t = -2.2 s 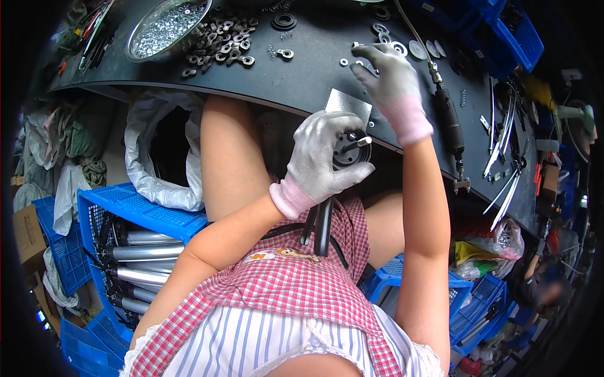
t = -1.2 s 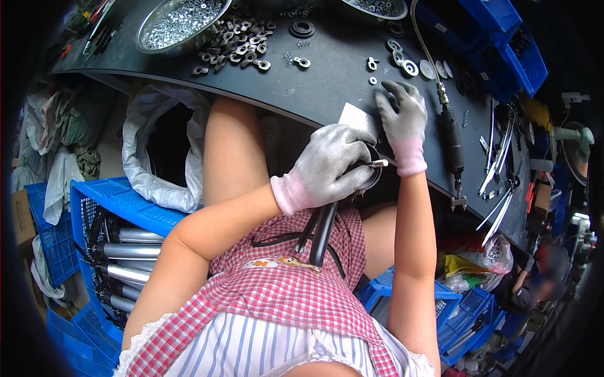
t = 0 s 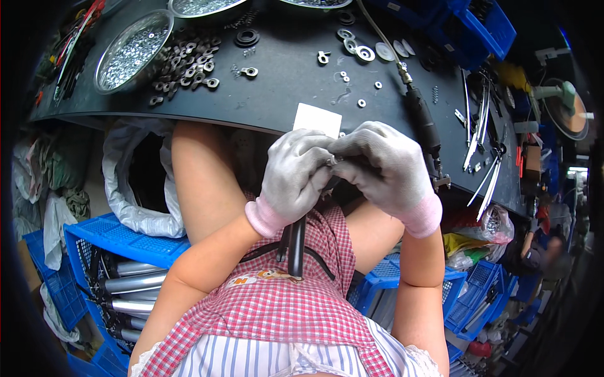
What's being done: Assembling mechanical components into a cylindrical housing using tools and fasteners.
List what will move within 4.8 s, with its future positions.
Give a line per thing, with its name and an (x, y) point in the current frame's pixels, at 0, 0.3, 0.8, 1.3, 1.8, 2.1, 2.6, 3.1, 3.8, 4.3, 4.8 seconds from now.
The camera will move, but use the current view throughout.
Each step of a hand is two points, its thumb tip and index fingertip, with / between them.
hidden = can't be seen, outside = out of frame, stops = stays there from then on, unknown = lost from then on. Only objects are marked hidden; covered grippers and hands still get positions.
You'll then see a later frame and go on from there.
black caulking gun frame with steel rod: (323, 179) (327, 177) (328, 177) (318, 174) (321, 169) (320, 172) (319, 174) (318, 176) (317, 167) (319, 177) (313, 183)
round metal backing disc: (350, 45) (350, 45) (350, 45) (350, 45) (350, 45) (350, 45) (350, 45) (355, 50) (341, 152) (340, 162) (333, 168)
left hand: (334, 169)/(328, 158) (337, 168)/(330, 159) (337, 168)/(328, 163) (343, 194)/(331, 126) (341, 192)/(324, 112) (334, 191)/(329, 134) (340, 172)/(330, 157) (341, 174)/(332, 162) (353, 196)/(324, 118) (335, 203)/(330, 126) (339, 196)/(337, 155)
right hand: (334, 171)/(346, 154) (342, 177)/(343, 148) (401, 191)/(351, 138) (391, 185)/(337, 153) (392, 187)/(346, 141) (368, 157)/(347, 161) (360, 59)/(371, 48) (351, 63)/(361, 51) (345, 176)/(347, 138) (342, 188)/(340, 153) (393, 66)/(384, 44)

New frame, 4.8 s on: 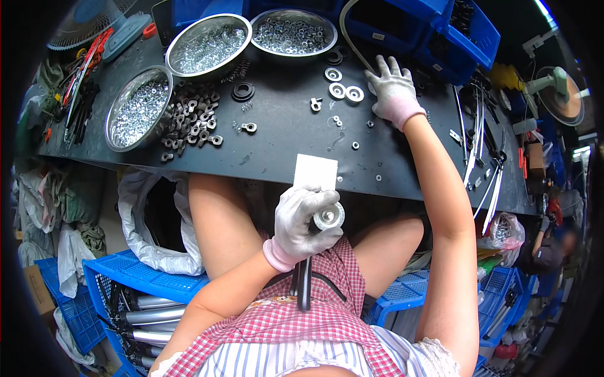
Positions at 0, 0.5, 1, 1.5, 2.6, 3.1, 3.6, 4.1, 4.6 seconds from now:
black caulking gun frame with steel rod: (315, 226) (318, 219) (320, 222) (320, 213) (319, 221) (323, 220) (323, 220) (322, 222) (319, 225)
white plastic piston disc: (393, 87) (394, 92) (395, 98) (337, 194) (336, 207) stops
small steel nut: (356, 145) (356, 145) (356, 145) hidden (358, 139) (345, 202) (346, 203) (344, 201) (341, 201)
left hand: (340, 234)/(334, 199) (345, 227)/(334, 191) (346, 228)/(337, 194) (350, 223)/(329, 177) (349, 227)/(334, 185) (359, 225)/(337, 183) (361, 225)/(339, 185) (351, 226)/(324, 169) (335, 210)/(309, 162)
right hand: (383, 97)/(372, 76) (401, 96)/(383, 63) (399, 103)/(394, 88) (338, 186)/(329, 160) (359, 145)/(363, 136) (344, 212)/(346, 194) (352, 215)/(346, 197) (361, 216)/(349, 181) (383, 248)/(381, 175)

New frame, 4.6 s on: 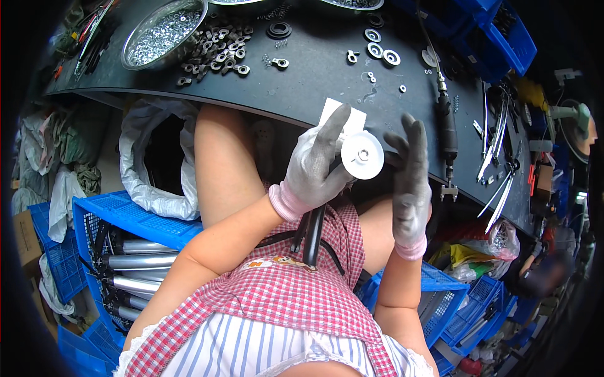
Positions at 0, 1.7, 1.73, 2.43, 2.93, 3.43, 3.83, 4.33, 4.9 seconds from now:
black caulking gun frame with steel rod: (338, 173) (321, 159) (326, 161) (470, 299) (461, 257) (394, 245) (368, 241) (408, 243) (471, 259)
white plastic piston disc: (362, 155) (316, 128) (319, 131) (497, 311) (500, 273) (427, 277) (393, 277) (458, 267) (506, 276)
small steel nut: (363, 155) (315, 127) (318, 131) hidden hidden (430, 281) (395, 281) (460, 271) hidden
left hand: (356, 163)/(342, 100) (322, 154)/(305, 114) (319, 161)/(303, 121) (335, 257)/(343, 252) (307, 228)/(319, 225) (332, 189)/(336, 189) (333, 195)/(337, 192) (329, 199)/(328, 199) (310, 235)/(330, 228)
right hand: (411, 204)/(412, 132) (303, 186)/(302, 168) (305, 179)/(303, 173) (446, 303)/(443, 291) (435, 264)/(435, 261) (400, 265)/(420, 267) (375, 255)/(387, 253) (397, 259)/(416, 262) (437, 265)/(433, 263)

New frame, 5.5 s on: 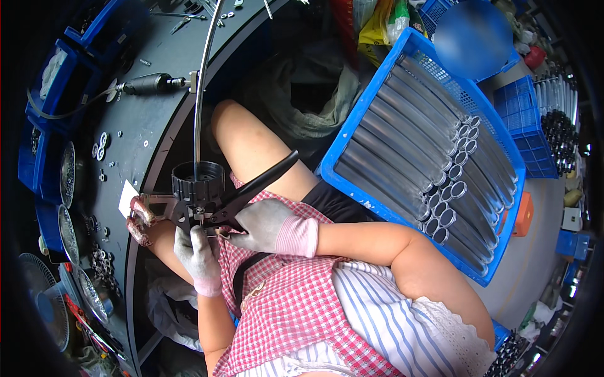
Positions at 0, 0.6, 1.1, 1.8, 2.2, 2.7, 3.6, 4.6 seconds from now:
black caulking gun frame with steel rod: (201, 193) (204, 204) (205, 205) (214, 233) (196, 232) (174, 235) (132, 256) (127, 267)
aluminium barrel tube: hidden (415, 181) (433, 132) outside (254, 22) (170, 116) (166, 129) (224, 149)
left hand: (195, 225)/(194, 214) (197, 235)/(195, 221) (200, 240)/(195, 219) (208, 271)/(207, 259) (194, 272)/(184, 259) (176, 257)/(183, 235) (150, 248)/(114, 227) (151, 267)/(112, 250)
right hand: (232, 240)/(244, 223) (386, 196)/(393, 174) (428, 149)/(438, 132) outside outside (173, 224)/(147, 182) (258, 133)/(260, 125) (304, 111)/(309, 100)

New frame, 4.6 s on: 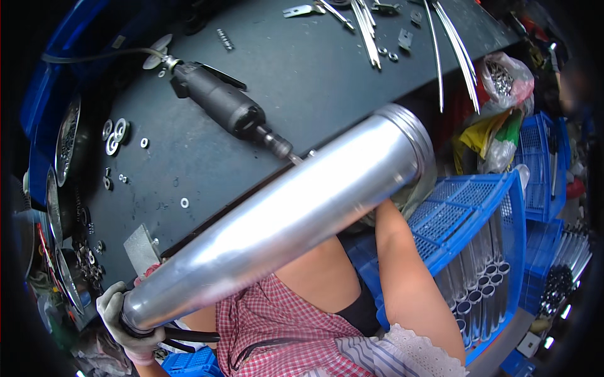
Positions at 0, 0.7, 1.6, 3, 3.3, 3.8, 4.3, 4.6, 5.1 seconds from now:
black caulking gun frame with steel rod: (130, 319) (141, 300) (131, 287) (129, 280) (130, 285) (138, 285) (137, 286) (133, 285) (142, 291)
aluminium barrel tube: (283, 217) (260, 238) (261, 298) (261, 301) (254, 280) (260, 303) (256, 314) (258, 311) (247, 270)
black ribbed end cap: hidden (432, 116) (461, 267) (464, 277) (455, 227) (481, 275) (472, 315) (468, 314) (474, 235)
left hand: (158, 323)/(113, 295) (161, 300)/(129, 281) (153, 294)/(128, 270) (152, 293)/(128, 258) (154, 300)/(126, 264) (155, 284)/(130, 266) (150, 284)/(128, 258) (150, 288)/(132, 254) (150, 286)/(131, 253)
right hand: (368, 169)/(377, 158) (438, 98)/(419, 112) (428, 303)/(472, 228) (458, 328)/(486, 188) (474, 231)/(441, 186) (471, 324)/(469, 215) (423, 333)/(481, 304) (422, 309)/(456, 334) (431, 289)/(433, 217)

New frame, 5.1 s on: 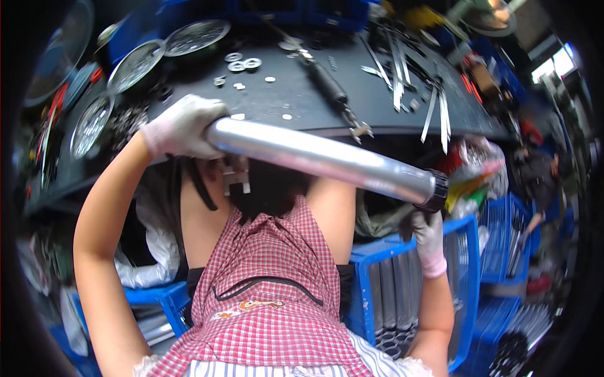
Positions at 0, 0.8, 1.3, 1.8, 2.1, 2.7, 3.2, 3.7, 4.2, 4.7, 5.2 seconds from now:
black caulking gun frame with steel rod: (200, 156) (197, 159) (200, 164) (182, 183) (161, 198) (134, 188) (100, 178) (90, 186) (98, 179) (105, 123) (86, 354)
aluminium barrel tube: (321, 158) (318, 152) (317, 165) (315, 180) (283, 206) (252, 209) (208, 248) (197, 250) (201, 244) (168, 179) (131, 325)
black ribbed end cap: (436, 190) (446, 188) (430, 206) (476, 212) (428, 227) (369, 223) hidden hidden hidden (225, 249) (188, 302)
left hand: (214, 154)/(226, 122) (220, 155)/(249, 106) (209, 161)/(244, 115) (196, 190)/(212, 131) (172, 211)/(185, 152) (141, 203)/(139, 169) (125, 174)/(118, 150) (90, 150)/(80, 127) (65, 141)/(60, 120) (168, 187)/(115, 165) (99, 348)/(95, 332)
right hand: (413, 212)/(412, 191) (440, 212)/(449, 161) (444, 192)/(418, 189) (445, 239)/(478, 187) (445, 257)/(429, 183) (357, 241)/(363, 200) (250, 301)/(212, 229) (251, 304)/(207, 236) (251, 298)/(213, 229) (219, 243)/(221, 177) (181, 245)/(172, 240)

